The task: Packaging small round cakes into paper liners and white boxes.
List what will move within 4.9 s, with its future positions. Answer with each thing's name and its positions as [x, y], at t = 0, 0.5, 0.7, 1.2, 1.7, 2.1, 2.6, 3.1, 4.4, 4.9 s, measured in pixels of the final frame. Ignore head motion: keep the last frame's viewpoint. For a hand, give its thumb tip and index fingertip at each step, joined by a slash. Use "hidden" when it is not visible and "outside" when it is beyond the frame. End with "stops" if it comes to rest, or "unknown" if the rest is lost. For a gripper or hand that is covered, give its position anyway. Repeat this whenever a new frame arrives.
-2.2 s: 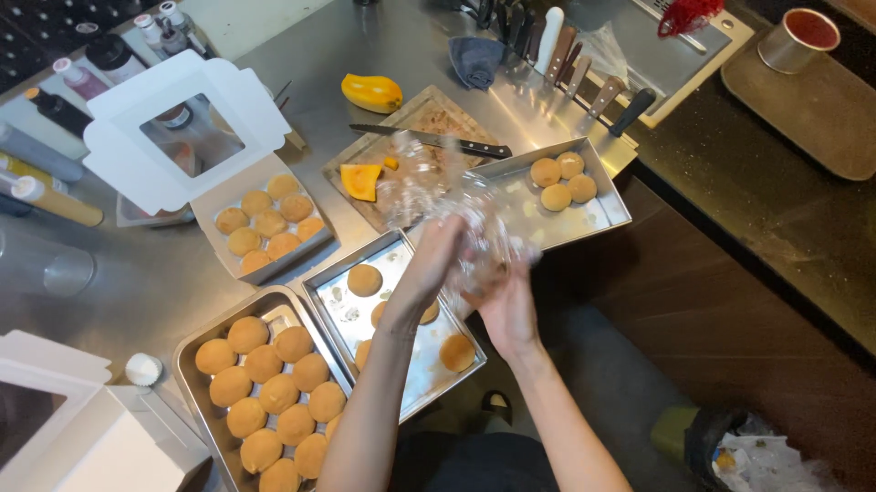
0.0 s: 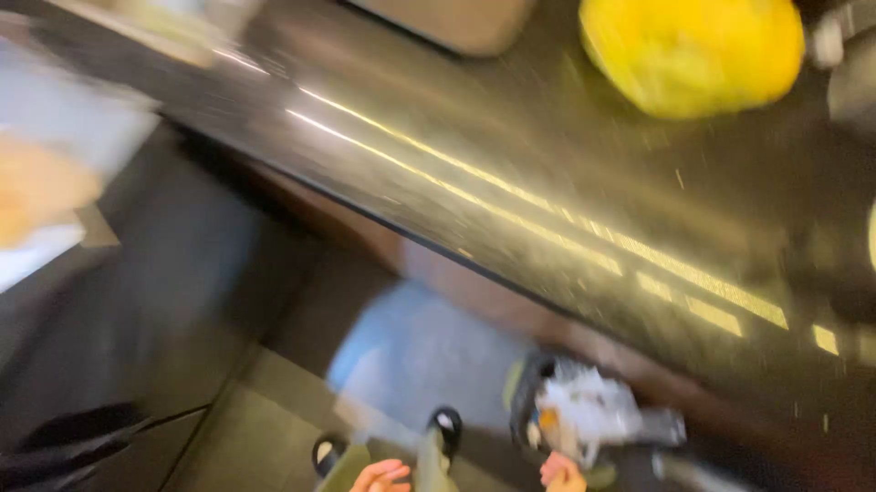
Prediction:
left hand: [384, 471]/[396, 454] outside outside unknown
right hand: [559, 465]/[558, 460] outside outside outside outside outside outside outside outside outside

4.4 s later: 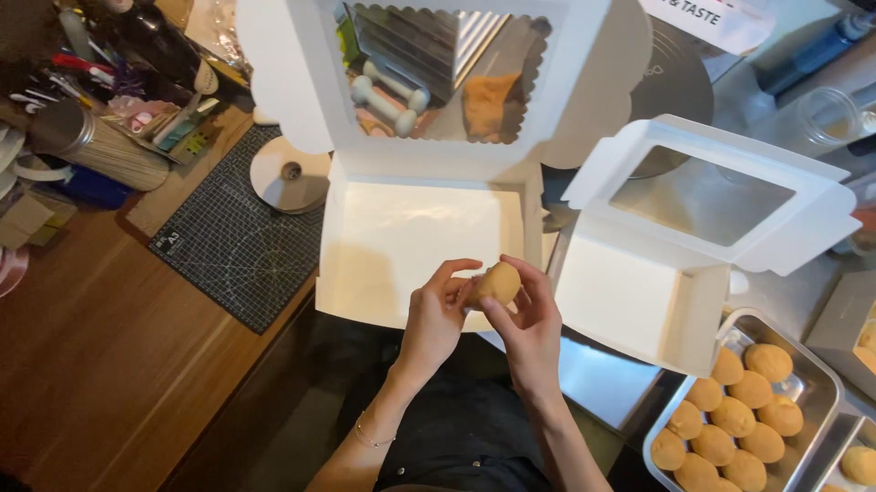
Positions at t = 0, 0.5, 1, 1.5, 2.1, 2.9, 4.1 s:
small round cake: [498, 283] [416, 260] [395, 242] [378, 202] [376, 195] stops
white paper liner: [475, 290] [405, 245] [385, 240] [374, 205] stops
left hand: [476, 279]/[479, 269] [392, 235]/[417, 242] [404, 242]/[410, 224] [356, 222]/[339, 201] [295, 230]/[285, 216] [670, 371]/[670, 355] [522, 288]/[522, 282]
right hand: [487, 302]/[504, 260] [400, 277]/[419, 231] [385, 267]/[398, 205] [375, 215]/[383, 186] [786, 338]/[771, 336] [772, 289]/[774, 286] [693, 359]/[729, 346]

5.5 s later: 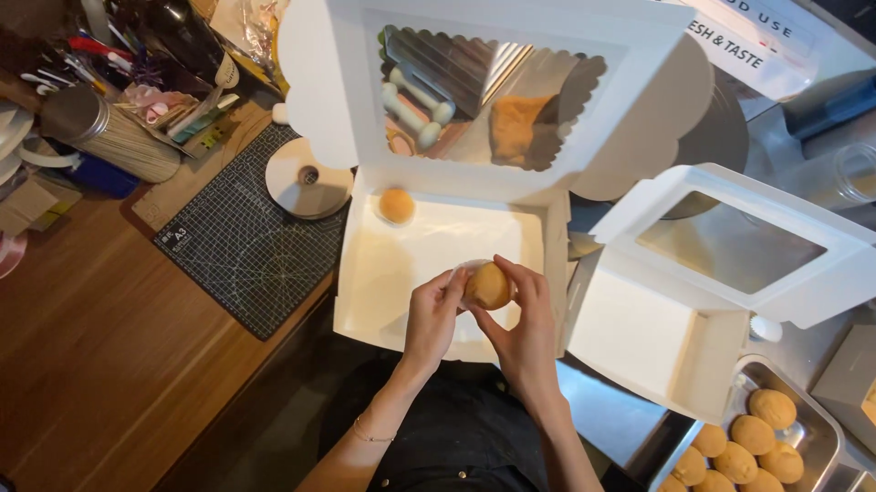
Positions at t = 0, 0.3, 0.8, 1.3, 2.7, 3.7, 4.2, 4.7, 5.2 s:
small round cake: [489, 286] [437, 272] [417, 244] [438, 211] [436, 222] stops
small round cake: [772, 407] [772, 407] [772, 407] [772, 407] [772, 407] [781, 383] [833, 385] [549, 303] [470, 277]
white paper liner: [472, 280] [430, 270] [414, 250] [438, 219] [436, 228] stops
white paper liner: hidden hidden hidden hidden hidden [667, 420] [620, 339] [537, 291] [467, 283]
stack of white paper liners: [765, 328] [765, 328] [765, 328] [765, 328] [769, 321] [825, 334] stops
left hand: [461, 271]/[482, 270] [417, 252]/[446, 263] [427, 242]/[432, 233] [419, 223]/[422, 204] [746, 427]/[745, 412] [658, 404]/[658, 390] [614, 326]/[604, 318] [519, 282]/[535, 282] [480, 271]/[482, 262]
right hand: [471, 308]/[499, 258] [425, 296]/[437, 246] [413, 268]/[422, 220] [431, 229]/[446, 194] [787, 323]/[790, 325] [756, 377]/[805, 377] [821, 382]/[834, 372] [534, 318]/[565, 274] [465, 305]/[474, 239]

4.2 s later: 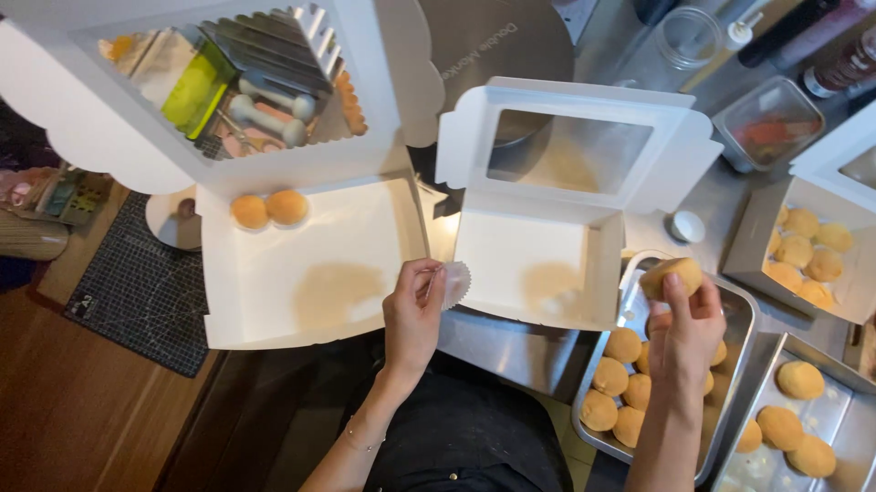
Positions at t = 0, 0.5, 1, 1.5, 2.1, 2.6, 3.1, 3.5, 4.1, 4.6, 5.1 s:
small round cake: [671, 279] [360, 266] [311, 260] [329, 212] [321, 203] stops
white paper liner: [450, 284] [354, 258] [317, 269] [336, 221] [322, 210] stops
white paper liner: hidden hidden hidden hidden hidden hidden hidden [698, 289] [514, 347] [506, 367] [499, 324]
stack of white paper liners: [686, 227] [686, 227] [686, 227] [686, 227] [686, 227] [676, 228] [692, 249] [694, 294] [689, 306] [687, 236] [679, 230]
left hand: [442, 274]/[439, 268] [335, 253]/[365, 249] [326, 253]/[339, 244] [282, 249]/[257, 247] [258, 261]/[230, 251] [552, 288]/[543, 262] [705, 276]/[705, 252] [700, 274]/[698, 260] [516, 350]/[506, 359] [502, 374]/[510, 365] [501, 333]/[509, 321]
right hand: [658, 279]/[675, 267] [349, 285]/[360, 234] [312, 289]/[296, 223] [334, 234]/[336, 198] [583, 256]/[585, 252] [691, 233]/[700, 234] [719, 260]/[719, 248] [718, 298]/[718, 289] [705, 351]/[725, 324] [679, 255]/[693, 250] [664, 341]/[698, 315]

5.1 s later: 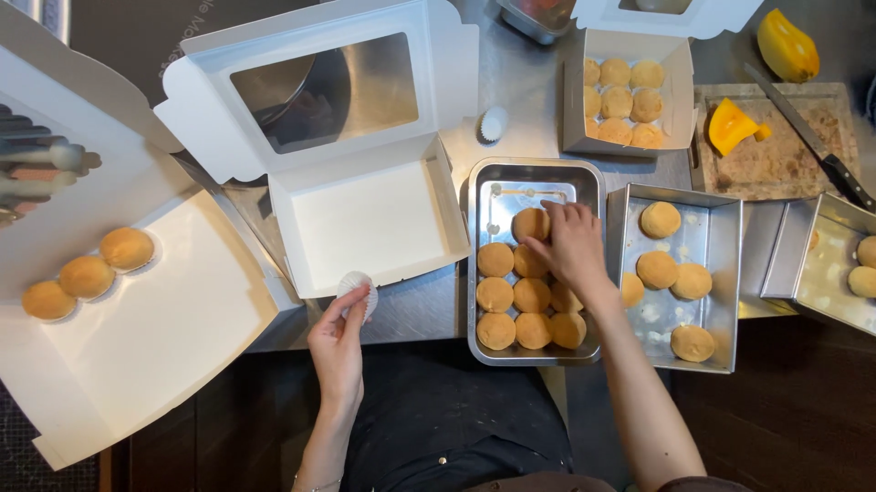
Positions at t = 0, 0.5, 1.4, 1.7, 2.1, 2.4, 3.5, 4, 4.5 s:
small round cake: [531, 225] [536, 209] [96, 316] [116, 311] [197, 212] [195, 215] hidden hidden hidden
small round cake: [814, 239] [814, 239] [814, 239] [814, 239] [814, 239] [814, 239] [814, 239] [814, 239] [817, 272]
white paper liner: [356, 294] [294, 281] [68, 327] [97, 321] [192, 220] [191, 223] hidden hidden hidden
white paper liner: hidden hidden hidden hidden hidden hidden hidden [496, 125] [537, 167]
stack of white paper liners: [493, 124] [493, 124] [493, 124] [493, 124] [493, 124] [493, 124] [493, 124] [508, 133] [537, 125]
left hand: [360, 302]/[366, 287] [313, 289]/[314, 271] [117, 320]/[106, 285] [144, 305]/[131, 275] [222, 287]/[192, 259] [226, 313]/[205, 271] [500, 111]/[503, 96] [509, 113]/[503, 107] [566, 158]/[549, 141]
right hand: [523, 240]/[541, 204] [517, 221]/[536, 192] [132, 340]/[68, 292] [136, 348]/[74, 286] [211, 235]/[194, 192] [205, 241]/[197, 190] [826, 358]/[819, 348] outside [806, 279]/[829, 254]

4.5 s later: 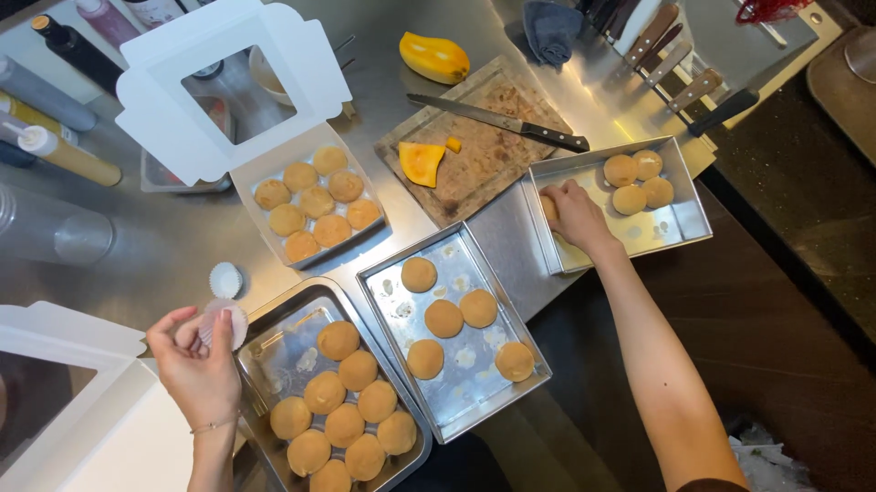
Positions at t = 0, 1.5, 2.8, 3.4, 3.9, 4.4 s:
small round cake: [549, 209] outside outside stops
small round cake: [419, 275] [419, 275] [419, 275] [419, 275] [419, 275] [456, 220]
white paper liner: [224, 325] outside outside stops
white paper liner: hidden hidden hidden hidden [280, 334] outside
stack of white paper liners: [226, 280] [226, 280] [226, 280] [272, 248] stops
left hand: [220, 316]/[195, 313] outside outside outside [263, 339]/[238, 320] outside/[201, 491]
right hand: [545, 220]/[544, 191] outside [221, 278]/[226, 274] [280, 232]/[283, 232] [293, 316]/[288, 307] [441, 234]/[459, 199]

